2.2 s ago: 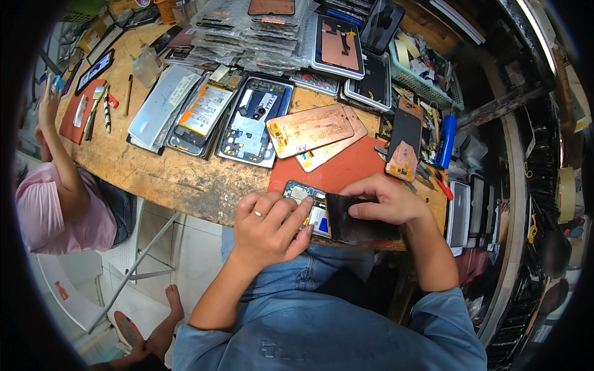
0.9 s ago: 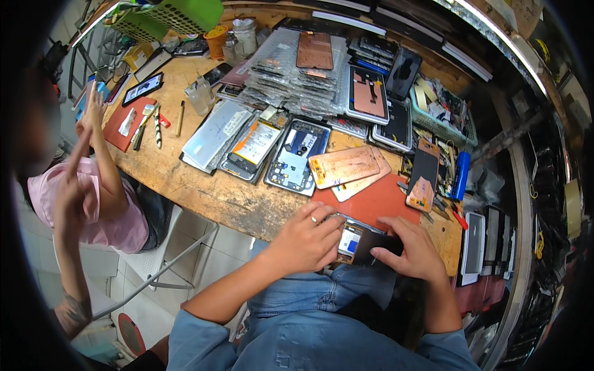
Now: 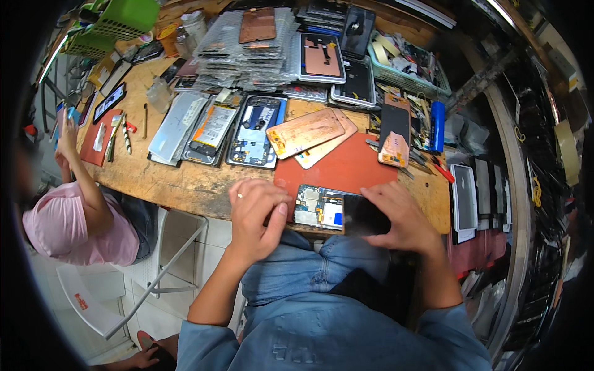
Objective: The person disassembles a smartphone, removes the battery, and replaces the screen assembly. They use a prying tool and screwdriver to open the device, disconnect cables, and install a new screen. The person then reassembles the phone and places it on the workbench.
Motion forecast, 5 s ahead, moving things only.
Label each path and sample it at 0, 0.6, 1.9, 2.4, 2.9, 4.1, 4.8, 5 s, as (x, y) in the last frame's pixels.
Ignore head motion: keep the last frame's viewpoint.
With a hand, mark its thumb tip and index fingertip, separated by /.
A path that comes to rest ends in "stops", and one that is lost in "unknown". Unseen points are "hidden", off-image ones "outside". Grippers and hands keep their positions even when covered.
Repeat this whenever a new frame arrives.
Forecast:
opened smartphone body with exposed battery: (321, 208) (334, 208) (336, 208) (336, 204) (336, 203) (335, 205) stops
glossy black phone screen: (368, 215) (380, 209) (386, 208) stops
left hand: (283, 208)/(286, 200) (316, 229)/(323, 214) (318, 226)/(324, 208) (329, 229)/(331, 221) (329, 230)/(330, 224) (326, 231)/(329, 226) stops
right hand: (369, 235)/(364, 187) (382, 233)/(374, 192) (339, 236)/(342, 227) (338, 231)/(342, 224) (339, 230)/(342, 223) (337, 231)/(340, 224) (439, 179)/(437, 177) (426, 184)/(425, 181)

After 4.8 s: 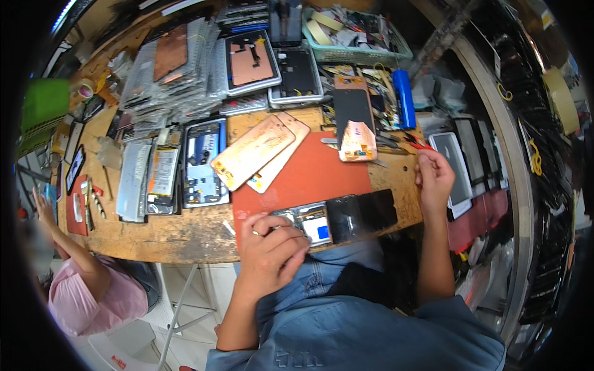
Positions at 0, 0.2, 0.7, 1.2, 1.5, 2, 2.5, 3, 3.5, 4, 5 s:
opened smartphone body with exposed battery: (308, 225) (307, 225) (312, 222) (319, 220) (322, 220) (328, 222) (319, 221) (295, 219) (291, 217) (281, 222) (288, 226)
left hand: (303, 249)/(305, 245) (305, 249)/(305, 243) (310, 245)/(309, 239) (318, 246)/(318, 239) (319, 247)/(321, 238) (324, 249)/(324, 242) (316, 248)/(317, 240) (294, 242)/(294, 239) (288, 240)/(289, 239) (277, 244)/(277, 242) (289, 252)/(293, 248)
right hand: (419, 155)/(417, 152) (406, 163)/(405, 159) (411, 158)/(408, 158) (267, 47)/(264, 38) (159, 36)/(183, 36) (151, 49)/(183, 35) (139, 100)/(133, 69) unknown

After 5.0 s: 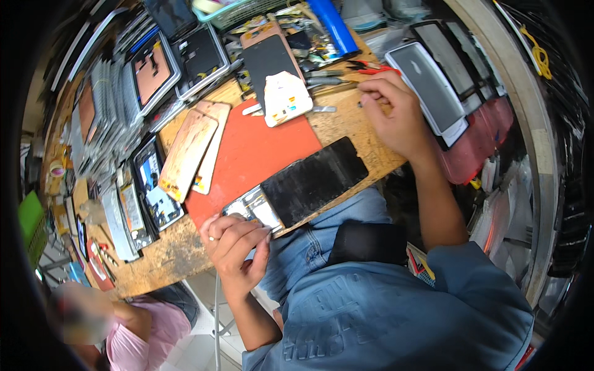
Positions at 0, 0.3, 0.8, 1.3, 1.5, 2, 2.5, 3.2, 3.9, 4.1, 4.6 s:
opened smartphone body with exposed battery: (254, 211) (251, 212) (255, 211) (255, 212) (257, 210) (276, 205) (276, 202) (265, 208) (256, 213) stops
left hand: (266, 238)/(265, 233) (264, 239)/(265, 234) (266, 239)/(266, 234) (267, 239)/(266, 233) (268, 238)/(267, 232) (280, 231)/(278, 226) (281, 227)/(279, 221) (274, 232)/(274, 229) (268, 238)/(267, 233) stops

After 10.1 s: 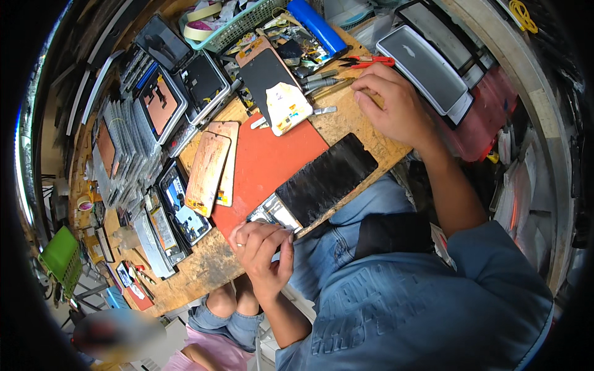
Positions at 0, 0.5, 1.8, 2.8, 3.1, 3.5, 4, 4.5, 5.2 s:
opened smartphone body with exposed battery: (276, 215) (277, 214) (283, 215) (282, 212) (283, 214) (284, 213) (287, 210) (294, 204) (298, 202)
left hand: (289, 237)/(287, 234) (290, 236)/(288, 233) (296, 235)/(295, 230) (297, 232)/(293, 228) (300, 234)/(297, 230) (300, 231)/(296, 227) (306, 228)/(299, 225) (310, 227)/(304, 222) (315, 230)/(308, 221)

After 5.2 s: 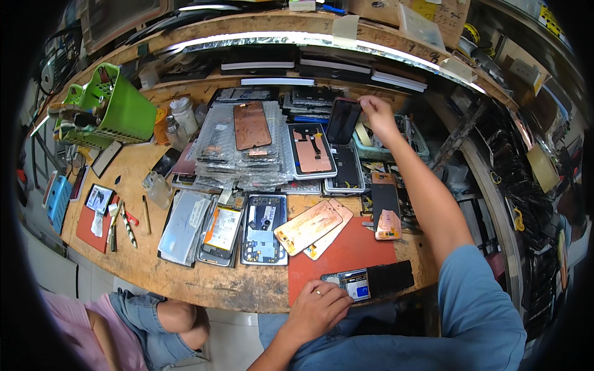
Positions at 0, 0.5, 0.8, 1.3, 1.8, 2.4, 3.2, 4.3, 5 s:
display assembly with dark grey metal back: hidden hidden hidden hidden hidden hidden (369, 125) (362, 195) (368, 170)
left hand: (347, 309)/(350, 300) (341, 307)/(344, 300) (342, 307)/(344, 300) (342, 310)/(346, 300) (343, 308)/(346, 299) (342, 305)/(344, 299) (338, 301)/(341, 295) stops
right hand: (360, 102)/(356, 104) (356, 112)/(353, 110) (352, 88)/(343, 94) (348, 85)/(345, 103) (357, 86)/(347, 95) (381, 103)/(384, 100) (398, 135)/(395, 131) (381, 158)/(372, 158) (401, 172)/(397, 170)

